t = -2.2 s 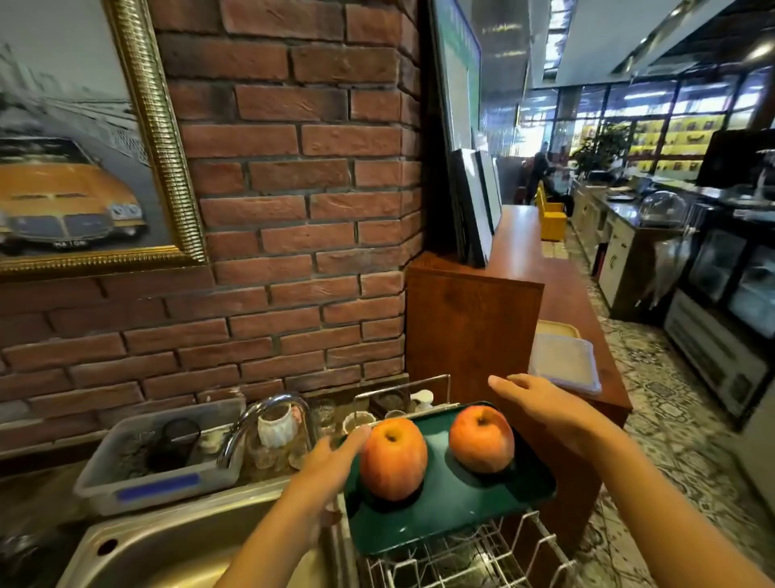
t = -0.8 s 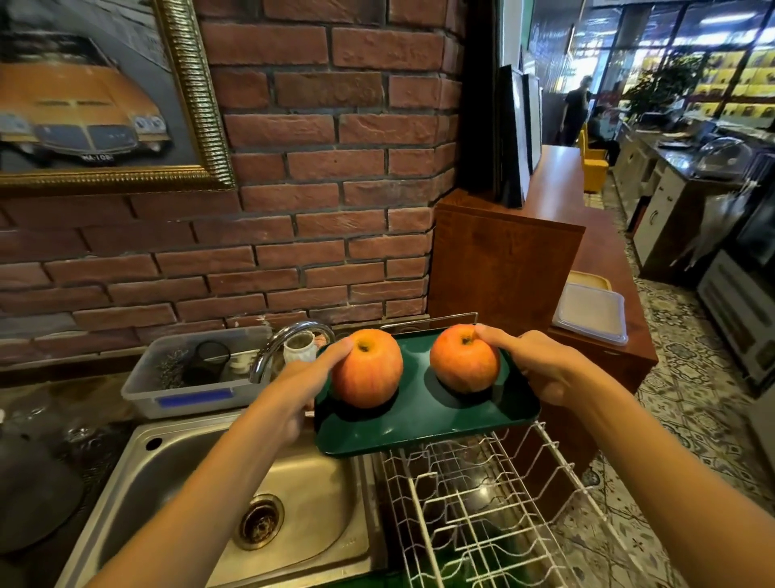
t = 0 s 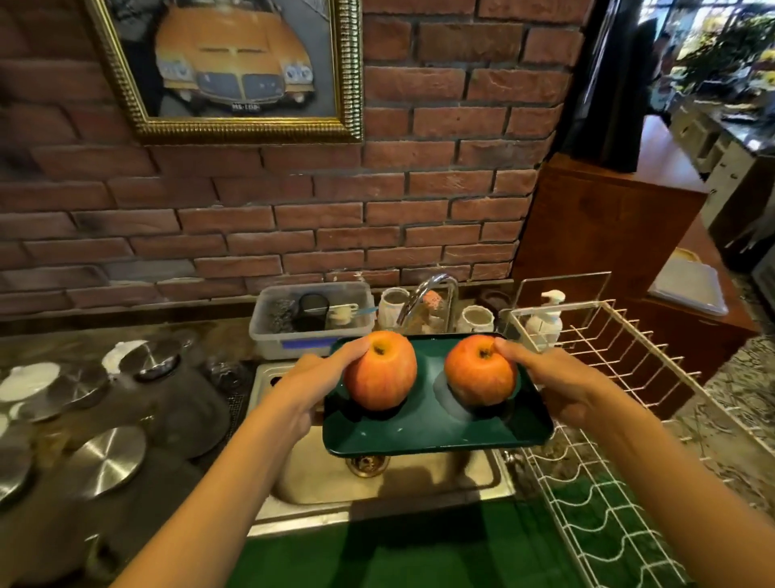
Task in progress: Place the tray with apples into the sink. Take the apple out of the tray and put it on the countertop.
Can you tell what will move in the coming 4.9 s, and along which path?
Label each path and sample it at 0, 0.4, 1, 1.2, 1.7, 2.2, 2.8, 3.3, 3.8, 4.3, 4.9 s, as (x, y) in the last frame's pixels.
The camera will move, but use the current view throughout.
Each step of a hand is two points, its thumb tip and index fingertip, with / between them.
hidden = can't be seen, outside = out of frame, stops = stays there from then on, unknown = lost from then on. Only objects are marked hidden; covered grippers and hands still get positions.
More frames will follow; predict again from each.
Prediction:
dark green rectangular tray: (434, 400) (401, 439) (384, 435) (383, 438) (384, 442) stops
orange-yellow apple: (380, 371) (355, 422) (350, 430) (351, 435) (356, 435) (356, 439) (356, 439) (357, 437) (354, 428) (270, 513) (239, 547)
red apple: (480, 371) (438, 418) (411, 424) (408, 427) (410, 433) stops
left hand: (375, 336)/(356, 355) (347, 395)/(335, 413) (343, 416)/(340, 419) (347, 418)/(341, 425) (351, 423)/(346, 422) (350, 426)/(343, 426) (359, 428)/(337, 422) (377, 445)/(348, 419) (372, 433)/(342, 410) (305, 515)/(256, 493) (272, 544)/(211, 533)
right hand: (491, 348)/(497, 366) (442, 395)/(460, 409) (413, 410)/(425, 415) (411, 411)/(427, 414) (415, 423)/(427, 422) (413, 424)/(424, 431) (448, 465)/(454, 446) (453, 501)/(464, 474) (453, 499)/(464, 473) (453, 494)/(462, 474) (453, 491)/(463, 467)

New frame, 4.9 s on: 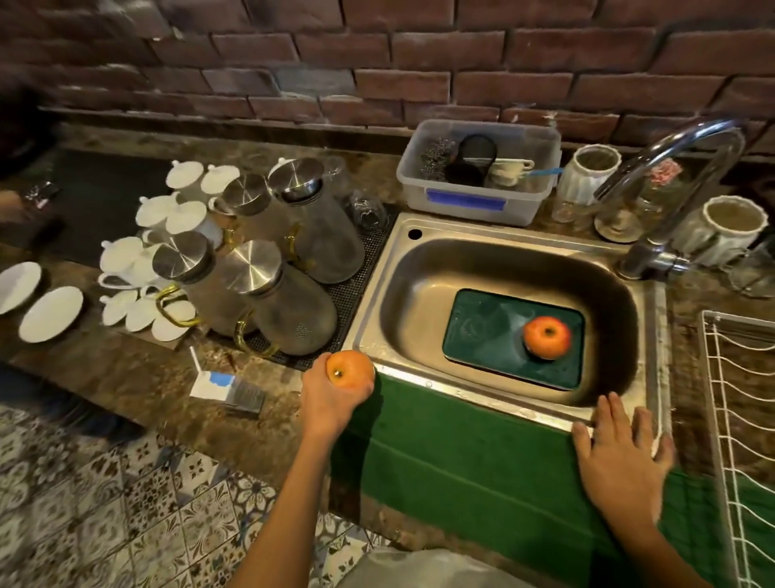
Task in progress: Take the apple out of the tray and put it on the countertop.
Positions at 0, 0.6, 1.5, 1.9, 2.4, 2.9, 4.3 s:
red apple: (546, 338) (546, 338) (546, 341) (540, 341) (478, 371) (362, 433) (319, 454)
left hand: (374, 387)/(329, 354) (390, 373)/(341, 329) (570, 357)/(543, 314) (567, 350)/(540, 310) (509, 385)/(478, 331) (389, 456)/(345, 406) (453, 371)/(435, 338)

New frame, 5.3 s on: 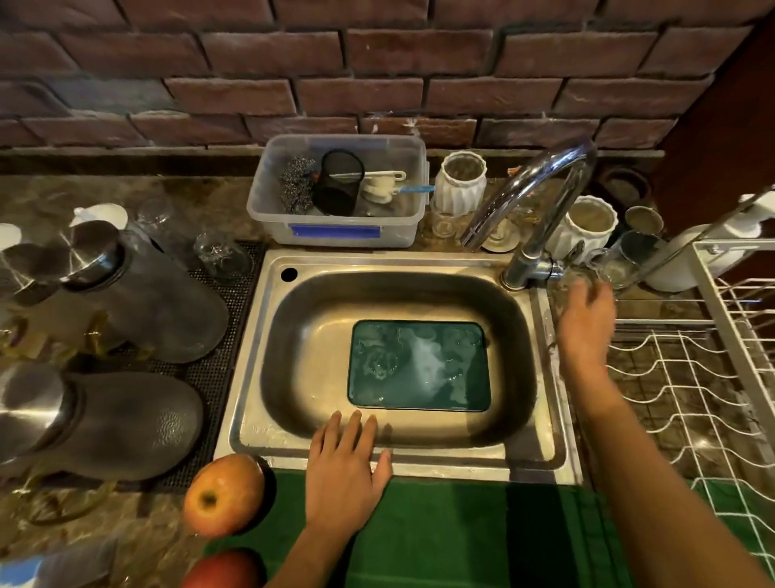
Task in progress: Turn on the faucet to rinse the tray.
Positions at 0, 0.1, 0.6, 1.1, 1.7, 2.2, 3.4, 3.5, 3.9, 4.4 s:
dark green rectangular tray: (418, 365) (418, 365) (418, 365) (418, 365) (418, 365) (419, 364) (393, 339) (395, 334) (415, 331) (408, 347)
left hand: (385, 454)/(370, 429) (386, 454)/(371, 429) (386, 454)/(371, 420) (386, 454)/(372, 418) (359, 386)/(348, 368) (353, 361)/(356, 360) (318, 345)/(323, 337) (320, 348)/(327, 341) (341, 356)/(352, 350) (329, 340)/(338, 339)
right hand: (577, 281)/(582, 278) (590, 248)/(590, 257) (580, 229)/(569, 247) (584, 232)/(574, 249) (509, 331)/(500, 333) (487, 354)/(480, 358) (473, 329)/(459, 322) (474, 315)/(459, 308) (483, 298)/(471, 298) (486, 336)/(475, 336)

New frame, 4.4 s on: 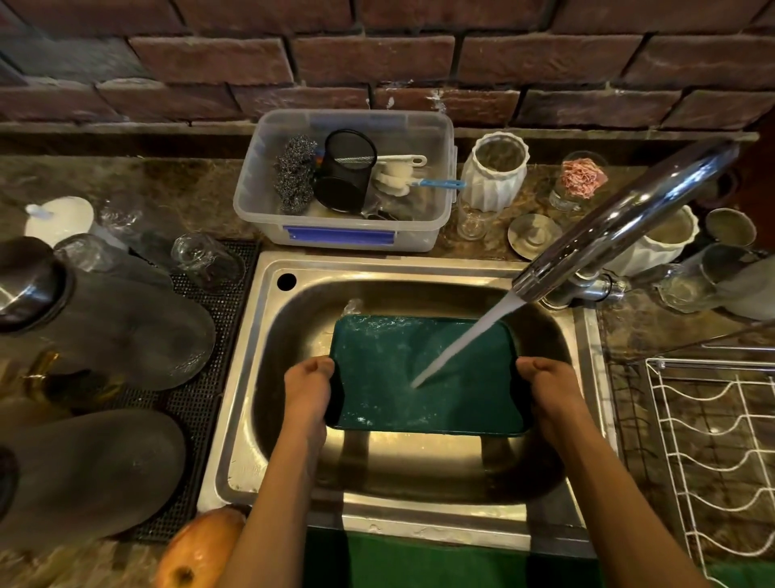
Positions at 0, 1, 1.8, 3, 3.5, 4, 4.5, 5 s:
dark green rectangular tray: (424, 375) (432, 353) (424, 363) (431, 350) (427, 351) (424, 361) (435, 360) (431, 363)
left hand: (332, 365)/(342, 365) (335, 372)/(348, 363) (331, 348)/(343, 340) (332, 365)/(347, 358) (338, 320)/(348, 309) (324, 342)/(330, 328) (335, 377)/(345, 367) (334, 346)/(338, 336)
right hand: (519, 365)/(505, 366) (529, 324)/(514, 317) (525, 370)/(511, 372) (534, 323)/(522, 318) (529, 367)/(510, 370) (526, 362)/(513, 360) (534, 329)/(520, 328) (535, 363)/(520, 359)

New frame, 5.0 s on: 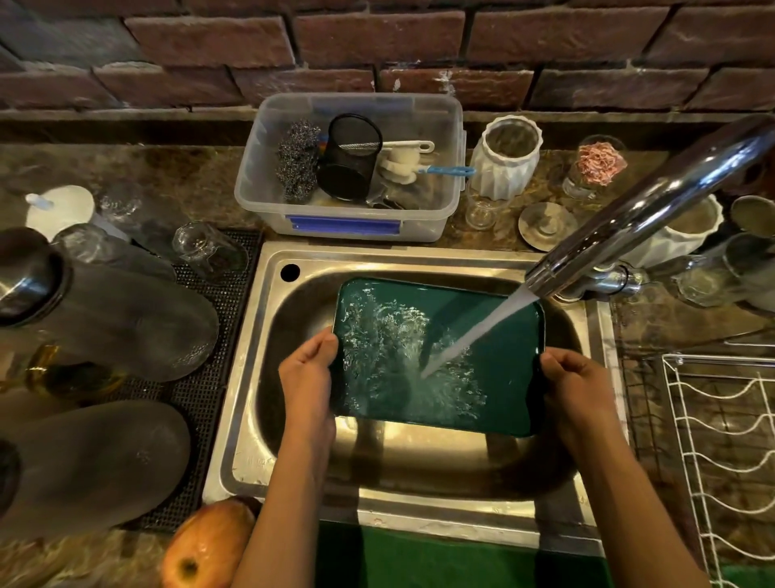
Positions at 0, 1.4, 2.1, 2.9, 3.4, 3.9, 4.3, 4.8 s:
dark green rectangular tray: (437, 356) (426, 373) (425, 376) stops
left hand: (338, 339)/(343, 329) (351, 371)/(356, 360) (348, 375)/(354, 364) (342, 406)/(347, 393) (402, 519)/(383, 468) (404, 519)/(383, 460) stops
right hand: (546, 357)/(529, 354) (514, 383)/(503, 374) (502, 379)/(497, 377) (514, 394)/(507, 402) (597, 362)/(581, 361) (675, 275)/(634, 282) (686, 268)/(630, 269) (689, 260)/(634, 263)

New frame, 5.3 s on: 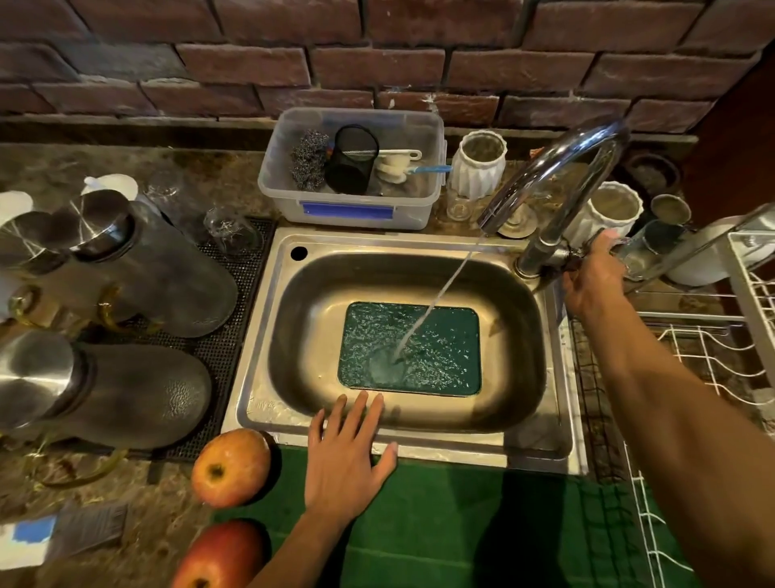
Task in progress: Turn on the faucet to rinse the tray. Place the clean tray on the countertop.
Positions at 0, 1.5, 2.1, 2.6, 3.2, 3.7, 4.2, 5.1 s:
dark green rectangular tray: (409, 348) (410, 347) (411, 345) (415, 321) (422, 315) (428, 316) (427, 338) (429, 524)
left hand: (393, 445)/(378, 402) (340, 345)/(347, 345) (343, 345)/(348, 340) (336, 322)/(340, 311) (327, 330)/(324, 313) (325, 335)/(322, 316) (323, 349)/(322, 332) (318, 504)/(329, 520)
right hand: (608, 227)/(586, 241) (481, 348)/(467, 339) (480, 342)/(473, 340) (493, 317)/(487, 307) (517, 323)/(513, 304) (527, 326)/(525, 303) (534, 338)/(533, 318) (542, 517)/(526, 515)

